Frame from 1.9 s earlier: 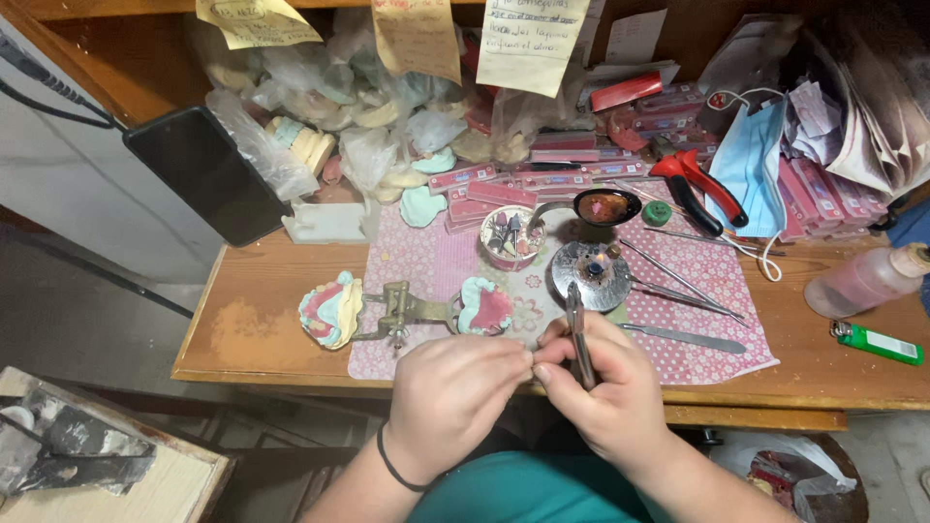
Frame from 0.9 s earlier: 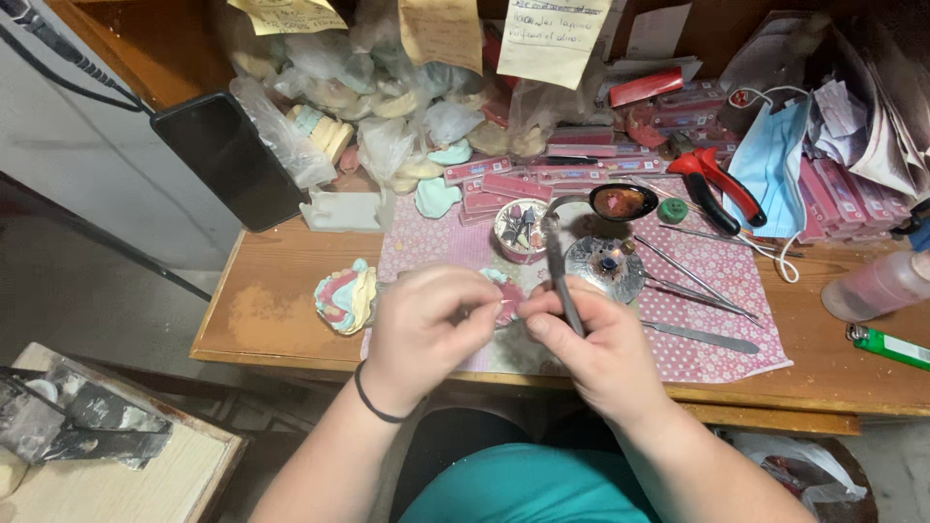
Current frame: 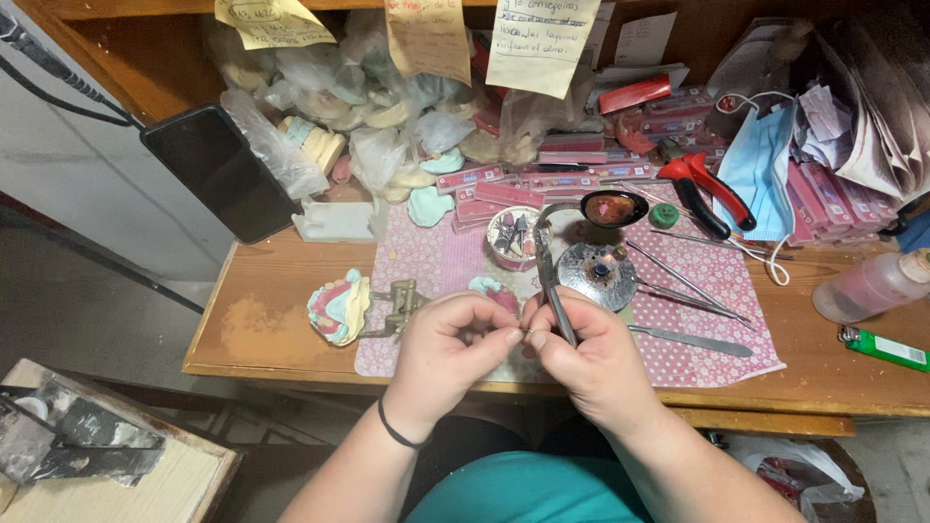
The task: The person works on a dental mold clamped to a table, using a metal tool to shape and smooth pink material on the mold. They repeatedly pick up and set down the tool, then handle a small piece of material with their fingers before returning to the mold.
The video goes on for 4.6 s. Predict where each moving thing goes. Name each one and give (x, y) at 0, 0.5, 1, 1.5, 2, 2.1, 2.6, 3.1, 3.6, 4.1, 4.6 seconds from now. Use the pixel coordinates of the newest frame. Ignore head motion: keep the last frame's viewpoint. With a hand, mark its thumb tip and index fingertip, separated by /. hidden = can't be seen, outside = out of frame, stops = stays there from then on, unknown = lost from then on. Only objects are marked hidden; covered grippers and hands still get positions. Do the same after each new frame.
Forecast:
steel wire-bending pliers: (554, 298) (534, 346) (535, 357) (538, 355) (537, 357) (537, 358) (552, 382) (558, 373) (557, 378) (579, 383) (616, 325)
small bent wire clasp: (523, 333) (490, 315) (485, 317) (488, 319) (490, 321) (490, 321) (503, 347) (509, 341) (497, 352) (518, 362) (567, 353)
left hand: (516, 334)/(512, 328) (485, 323)/(480, 324) (483, 330)/(476, 330) (487, 329)/(481, 325) (491, 338)/(494, 315) (489, 331)/(492, 316) (501, 356)/(507, 350) (507, 351)/(510, 345) (500, 364)/(498, 363) (518, 370)/(516, 375) (563, 357)/(561, 357)
right hand: (524, 338)/(531, 347) (556, 397)/(496, 353) (554, 396)/(505, 373) (550, 387)/(516, 381) (550, 382)/(520, 382) (550, 383)/(522, 383) (554, 404)/(552, 428) (568, 397)/(557, 418) (582, 401)/(563, 414) (608, 402)/(589, 414) (576, 355)/(567, 337)

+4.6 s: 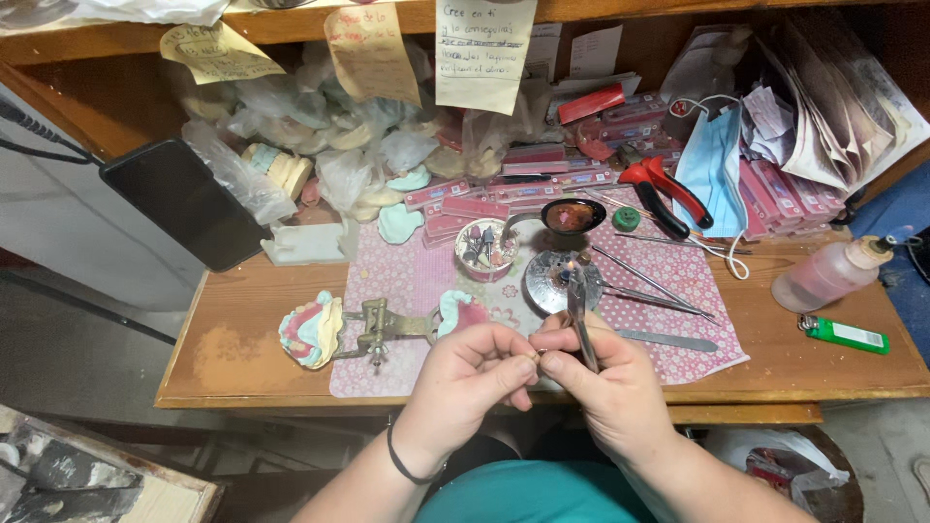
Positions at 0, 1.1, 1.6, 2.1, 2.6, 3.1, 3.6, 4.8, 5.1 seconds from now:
steel wire-bending pliers: (581, 328) (530, 334) (549, 333) (559, 330) (560, 343) (534, 389) (535, 389) (541, 394) (543, 395)
small bent wire clasp: (536, 359) hidden (506, 358) (518, 363) (505, 370) stops
left hand: (532, 363)/(531, 363) (518, 371)/(518, 371) (494, 355)/(492, 359) (511, 370)/(518, 354) (500, 367)/(495, 368) (490, 378)/(488, 378) (498, 381)/(493, 378) (508, 385)/(501, 378) (509, 387)/(503, 368)
right hand: (544, 361)/(536, 343) (519, 365)/(515, 372) (529, 366)/(514, 358) (534, 357)/(529, 367) (538, 377)/(520, 355) (522, 393)/(496, 389) (529, 391)/(505, 396) (541, 386)/(534, 411) (540, 385)/(525, 403)

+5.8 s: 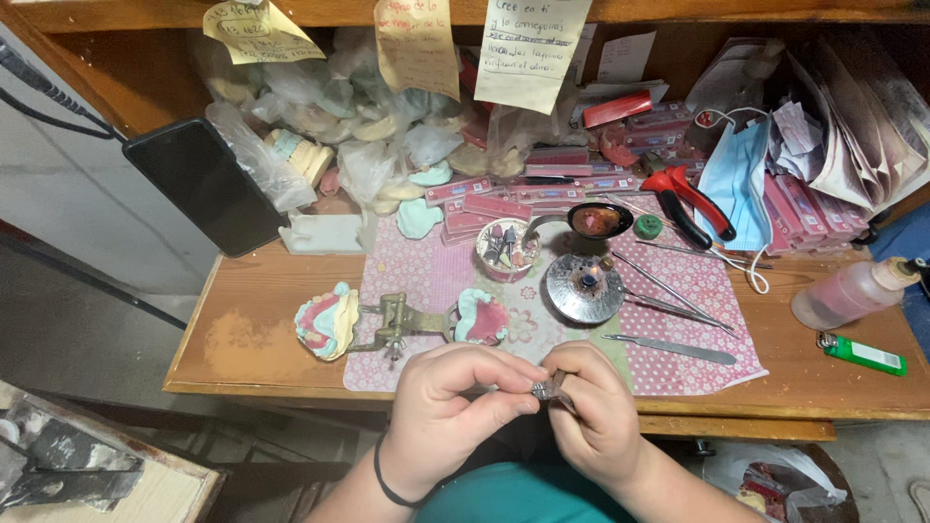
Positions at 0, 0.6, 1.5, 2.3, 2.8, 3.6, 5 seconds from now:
steel wire-bending pliers: (561, 397) (557, 394) (561, 401) (569, 396) (568, 394) (569, 398) (634, 400)
small bent wire clasp: (533, 389) (533, 385) (539, 394) (541, 378) (535, 371) (529, 374) (555, 385)
left hand: (538, 400)/(525, 391) (536, 401)/(523, 392) (542, 413)/(531, 403) (549, 388)/(539, 375) (534, 376)/(527, 370) (541, 391)/(528, 370) (545, 384)/(547, 376)
right hand: (549, 383)/(545, 396) (556, 389)/(544, 400) (550, 392)/(539, 409) (555, 391)/(551, 413) (555, 402)/(530, 417) (552, 401)/(532, 418) (574, 412)/(583, 453)

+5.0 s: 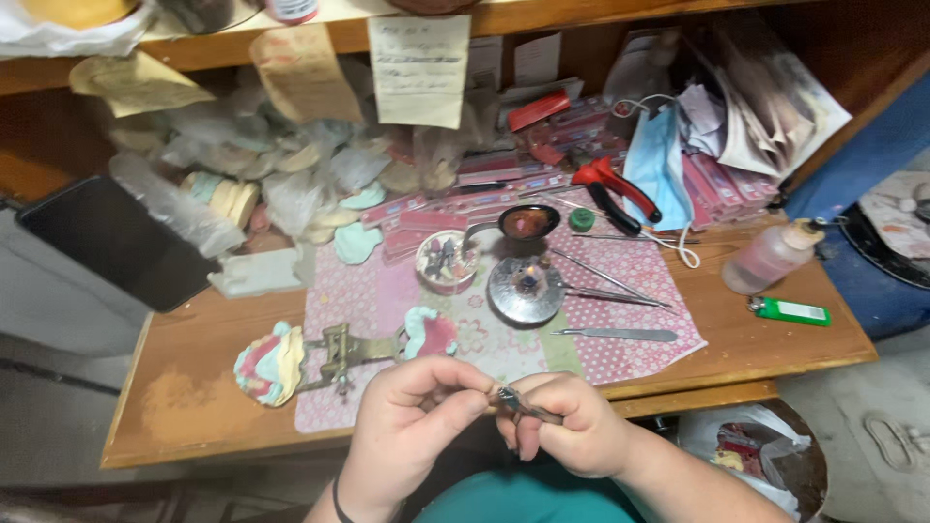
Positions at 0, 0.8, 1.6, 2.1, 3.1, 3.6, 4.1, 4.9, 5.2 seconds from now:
steel wire-bending pliers: (533, 410) (660, 269) (628, 265) stops
small bent wire clasp: (494, 395) (388, 344) hidden hidden hidden hidden hidden hidden hidden
slim metal wax spatula: (613, 296) (613, 296) (601, 299) (615, 283) (597, 283) (603, 284) (617, 250) (552, 343) (493, 378)
left hand: (482, 397)/(485, 388) (369, 349)/(373, 346) (399, 383)/(402, 379) (393, 378)/(399, 380) (408, 369)/(408, 378) (413, 374)/(412, 380) (404, 370)/(410, 375) (396, 361)/(407, 372) (396, 365)/(410, 372)
right hand: (515, 419)/(532, 458) (660, 278)/(674, 265) (604, 298)/(614, 271) (617, 277)/(595, 274) (582, 277)/(574, 271) (608, 279)/(589, 275) (621, 247)/(610, 245) (557, 344)/(542, 336) (490, 388)/(474, 372)

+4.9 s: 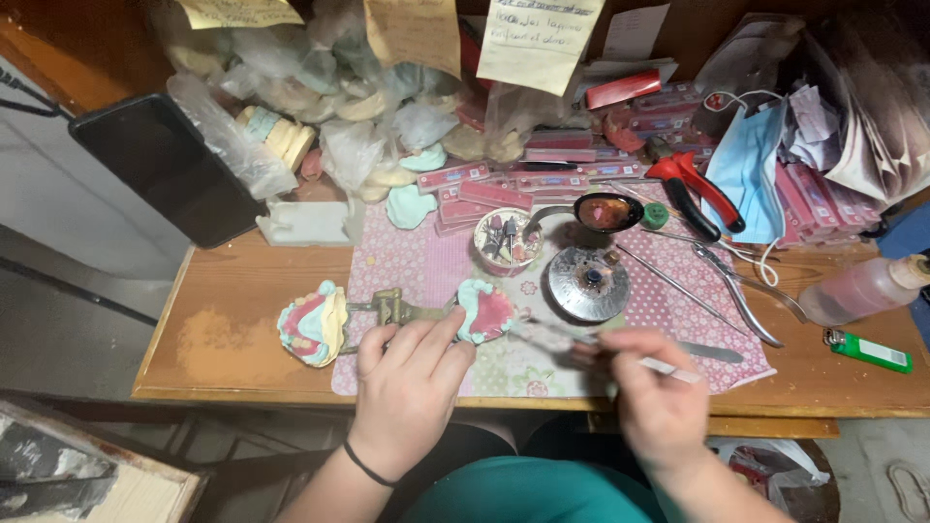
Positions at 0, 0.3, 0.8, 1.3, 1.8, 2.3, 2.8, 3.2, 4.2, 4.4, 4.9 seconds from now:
slim metal wax spatula: (618, 353) (553, 381) (549, 380) (556, 376) (565, 367) (697, 244) (651, 295) (559, 357) stops
right hand: (625, 355)/(607, 343) (551, 392)/(534, 372) (545, 395)/(530, 375) (559, 389)/(538, 373) (573, 382)/(553, 366) (713, 238)/(692, 231) (686, 296)/(658, 291) (567, 369)/(552, 352) (569, 358)/(550, 353) (567, 359)/(549, 351) (570, 370)/(555, 355)

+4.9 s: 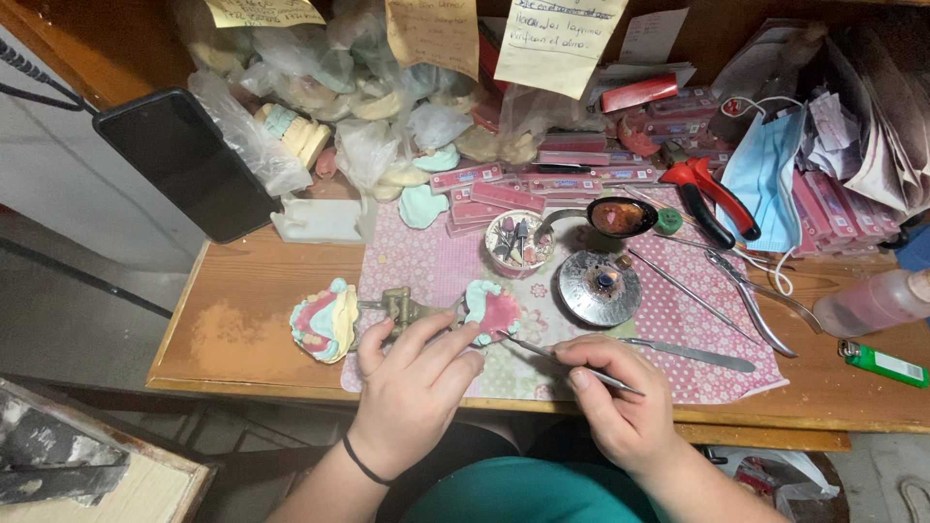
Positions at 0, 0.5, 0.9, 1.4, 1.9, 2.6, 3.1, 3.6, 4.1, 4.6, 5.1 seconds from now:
small bent wire clasp: hidden hidden hidden hidden hidden (496, 348) (500, 338) (504, 329) (504, 330) stops
slim metal wax spatula: (573, 363) (730, 267) (762, 268) (676, 308) (686, 316) stops
left hand: (467, 355)/(474, 366) (467, 356)/(475, 368) (469, 355)/(472, 362) (464, 353)/(467, 355) (472, 359)/(481, 367) (464, 356)/(461, 350) (480, 350)/(477, 329) stops
right hand: (579, 374)/(564, 359) (741, 271)/(729, 261) (769, 282)/(746, 254) (692, 321)/(682, 311) (537, 366)/(531, 360) (510, 353)/(511, 358) (504, 345)/(502, 344) (515, 331)/(511, 327) (519, 338)/(512, 329) stops

